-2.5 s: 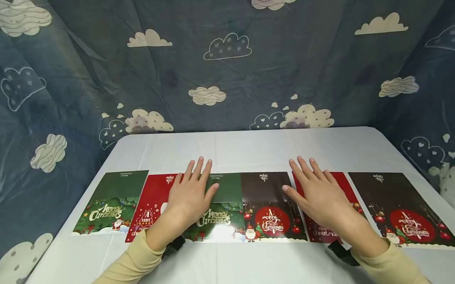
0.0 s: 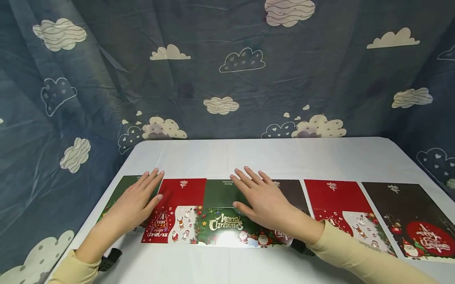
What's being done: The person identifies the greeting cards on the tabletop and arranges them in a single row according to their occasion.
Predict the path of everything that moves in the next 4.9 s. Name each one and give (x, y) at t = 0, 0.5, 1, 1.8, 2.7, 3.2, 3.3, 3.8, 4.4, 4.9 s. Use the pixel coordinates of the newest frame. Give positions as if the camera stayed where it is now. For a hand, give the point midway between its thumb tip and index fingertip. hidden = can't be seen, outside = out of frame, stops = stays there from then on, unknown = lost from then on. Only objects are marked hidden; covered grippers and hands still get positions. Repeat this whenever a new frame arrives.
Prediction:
red Christmas card: (177, 208) (177, 208) (177, 208) (176, 209) (173, 207) (172, 206) (173, 204) (173, 194) (175, 182) (171, 173)
left hand: (171, 185) (167, 185) (166, 191) (163, 192) (158, 189) (156, 187) (155, 185) (155, 177) (159, 169) (158, 158)
right hand: (239, 189) (218, 188) (215, 187) (211, 195) (208, 195) (206, 196) (207, 195) (208, 184) (208, 170) (204, 159)

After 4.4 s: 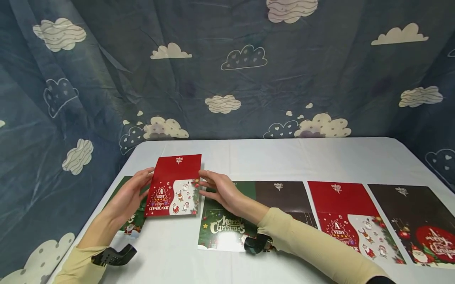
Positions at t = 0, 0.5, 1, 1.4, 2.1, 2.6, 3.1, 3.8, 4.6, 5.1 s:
red Christmas card: (176, 184) (172, 174) (165, 163) (162, 156) (158, 158) stops
left hand: (159, 170) (158, 159) (152, 148) (149, 142) (148, 145) (146, 147) (145, 147) (160, 144) (193, 155) (213, 168)
right hand: (209, 172) (205, 160) (197, 149) (192, 144) (187, 146) (183, 149) (184, 151) (197, 151) (234, 146) (263, 150)

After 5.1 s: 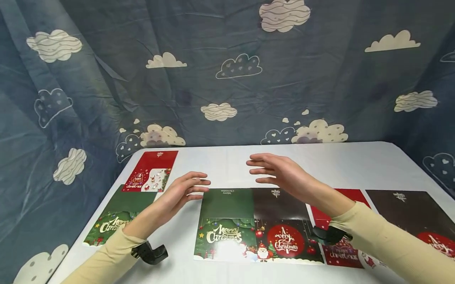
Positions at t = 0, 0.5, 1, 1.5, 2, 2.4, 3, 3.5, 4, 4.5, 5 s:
red Christmas card: (344, 226) (344, 226) (344, 226) (344, 226) (344, 226) (344, 226) (345, 225) (344, 224) (337, 215) (314, 201) (285, 195)
left hand: (211, 178) (234, 188) (256, 195) (280, 204) (300, 203) (316, 203) (315, 200) (311, 195) (301, 185) (281, 172) (256, 170)
right hand: (261, 158) (295, 166) (334, 174) (368, 189) (382, 203) (382, 205) (379, 207) (383, 203) (380, 194) (358, 184) (327, 175)

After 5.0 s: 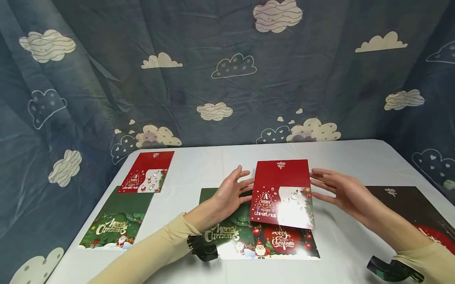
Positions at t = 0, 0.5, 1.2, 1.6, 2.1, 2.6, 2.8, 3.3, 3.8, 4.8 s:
red Christmas card: (282, 191) (258, 187) (234, 181) (220, 175) (204, 172) (191, 168) (188, 166) stops
left hand: (253, 168) (232, 168) (209, 162) (195, 158) (182, 156) (172, 154) (170, 152) (169, 151) (173, 154) (176, 156)
right hand: (322, 171) (295, 168) (271, 164) (256, 159) (237, 156) (222, 152) (217, 148) (214, 151) stops

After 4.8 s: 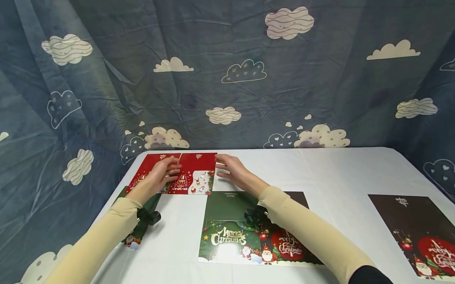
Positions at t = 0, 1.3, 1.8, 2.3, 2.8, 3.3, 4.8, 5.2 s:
dark brown Christmas card: (287, 226) (287, 226) (287, 226) (287, 226) (287, 226) (287, 225) (281, 204) (267, 193)
left hand: (184, 158) (248, 189) (269, 201) (274, 209) (272, 208) (270, 207) (258, 195) (247, 186)
right hand: (222, 156) (269, 171) (302, 188) (321, 203) (323, 202) (320, 206) (314, 192) (300, 184)

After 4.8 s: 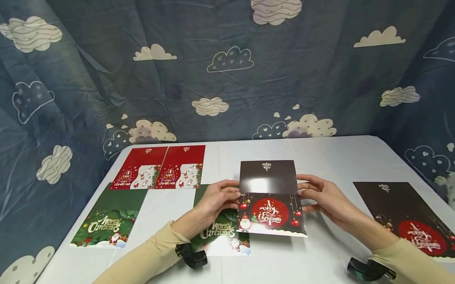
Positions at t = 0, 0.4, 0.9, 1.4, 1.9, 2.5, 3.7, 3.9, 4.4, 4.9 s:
dark brown Christmas card: (269, 196) (256, 186) (238, 172) (227, 163) (223, 161) (224, 163) stops
left hand: (247, 188) (235, 179) (221, 168) (212, 160) (209, 159) (210, 160) (217, 160) (227, 162) (248, 180) (281, 205)
right hand: (302, 183) (288, 176) (270, 163) (255, 154) (250, 153) (250, 157) (260, 161) (267, 165) (298, 182) (338, 191)

